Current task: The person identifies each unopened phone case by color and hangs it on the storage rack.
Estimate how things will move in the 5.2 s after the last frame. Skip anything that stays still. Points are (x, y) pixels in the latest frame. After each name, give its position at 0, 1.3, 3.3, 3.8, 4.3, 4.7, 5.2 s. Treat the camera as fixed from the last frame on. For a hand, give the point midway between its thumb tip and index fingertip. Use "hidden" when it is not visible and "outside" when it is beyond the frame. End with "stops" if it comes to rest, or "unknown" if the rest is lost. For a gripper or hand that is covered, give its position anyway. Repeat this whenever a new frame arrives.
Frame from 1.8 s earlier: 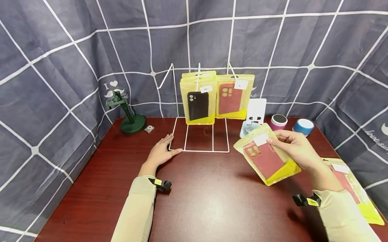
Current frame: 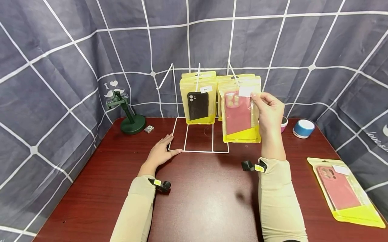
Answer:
pink phone case in yellow packaging: (240, 111) (233, 103) stops
pink phone case in yellow packaging: (343, 189) (343, 189) hidden hidden (324, 183) (320, 180) (316, 174)

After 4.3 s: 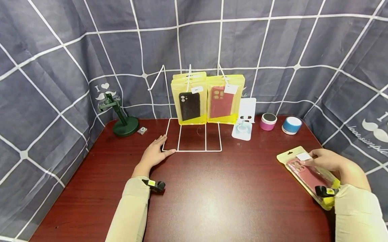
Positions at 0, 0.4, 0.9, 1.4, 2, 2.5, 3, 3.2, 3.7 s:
pink phone case in yellow packaging: (309, 175) (305, 173) (301, 168) (282, 146) (240, 120) (234, 114) (231, 112) (228, 109) (227, 104)
right hand: (307, 164) (303, 157) (299, 150) (290, 137) (250, 108) (244, 100) (239, 100) (237, 99) (236, 96)

